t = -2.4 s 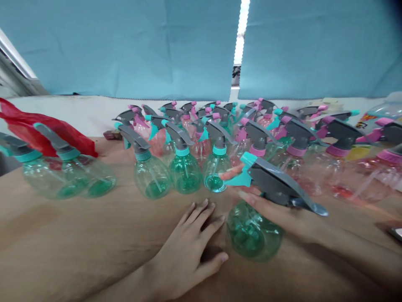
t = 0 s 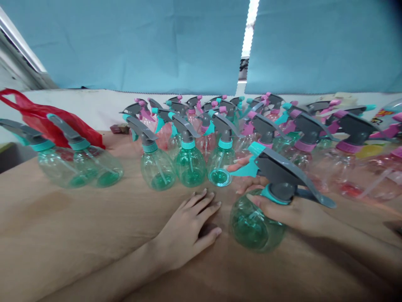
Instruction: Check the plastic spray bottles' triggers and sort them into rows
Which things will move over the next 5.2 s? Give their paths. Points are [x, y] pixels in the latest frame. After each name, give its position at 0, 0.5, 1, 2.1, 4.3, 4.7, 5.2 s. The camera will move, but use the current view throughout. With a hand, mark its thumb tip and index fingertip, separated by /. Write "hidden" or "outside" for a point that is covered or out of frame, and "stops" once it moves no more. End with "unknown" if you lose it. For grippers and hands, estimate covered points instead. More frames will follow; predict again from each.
right hand: [248, 195]/[240, 190] [253, 197]/[242, 195] [255, 197]/[243, 198] [249, 194]/[245, 195] [251, 194]/[245, 201] [250, 196]/[241, 193] [249, 195]/[241, 194]

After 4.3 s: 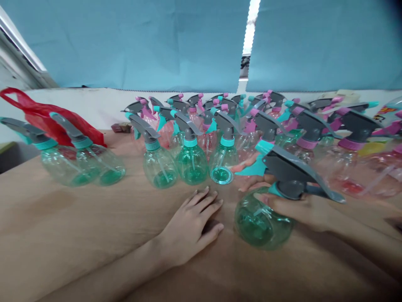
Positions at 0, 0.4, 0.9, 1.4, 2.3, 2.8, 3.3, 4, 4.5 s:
green spray bottle with grey and teal trigger: [271, 202] [269, 200] [269, 200] [269, 200] [270, 200] [270, 201] [270, 201] [264, 206] [255, 208]
right hand: [254, 191]/[248, 198] [253, 193]/[244, 190] [251, 192]/[244, 191] [252, 191]/[246, 195] [255, 190]/[252, 194] unknown

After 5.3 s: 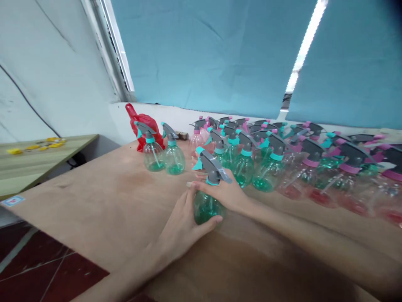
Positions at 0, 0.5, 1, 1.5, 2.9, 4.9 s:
green spray bottle with grey and teal trigger: [209, 195] [186, 173] [192, 160] [195, 153] stops
green spray bottle with grey and teal trigger: [220, 154] [220, 154] [216, 161] [217, 169] [311, 210] hidden
left hand: [217, 217]/[201, 180] [191, 185]/[180, 167] [198, 171]/[187, 158] [200, 167]/[189, 153] [332, 248]/[302, 199] [287, 226]/[282, 206]
right hand: [191, 186]/[198, 177] [218, 151]/[218, 147] [213, 140]/[217, 140] [213, 146]/[222, 151] [319, 189]/[310, 179] unknown

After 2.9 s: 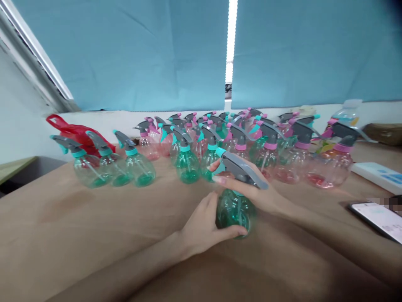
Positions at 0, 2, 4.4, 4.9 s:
green spray bottle with grey and teal trigger: [235, 199] hidden hidden [248, 185]
left hand: [247, 232]/[231, 189] [226, 217]/[225, 198] stops

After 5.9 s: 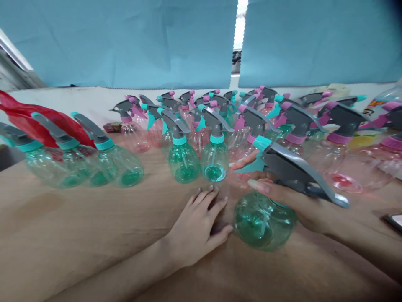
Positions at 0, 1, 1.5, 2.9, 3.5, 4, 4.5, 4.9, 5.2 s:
right hand: [248, 183]/[242, 169] [251, 183]/[252, 181] unknown

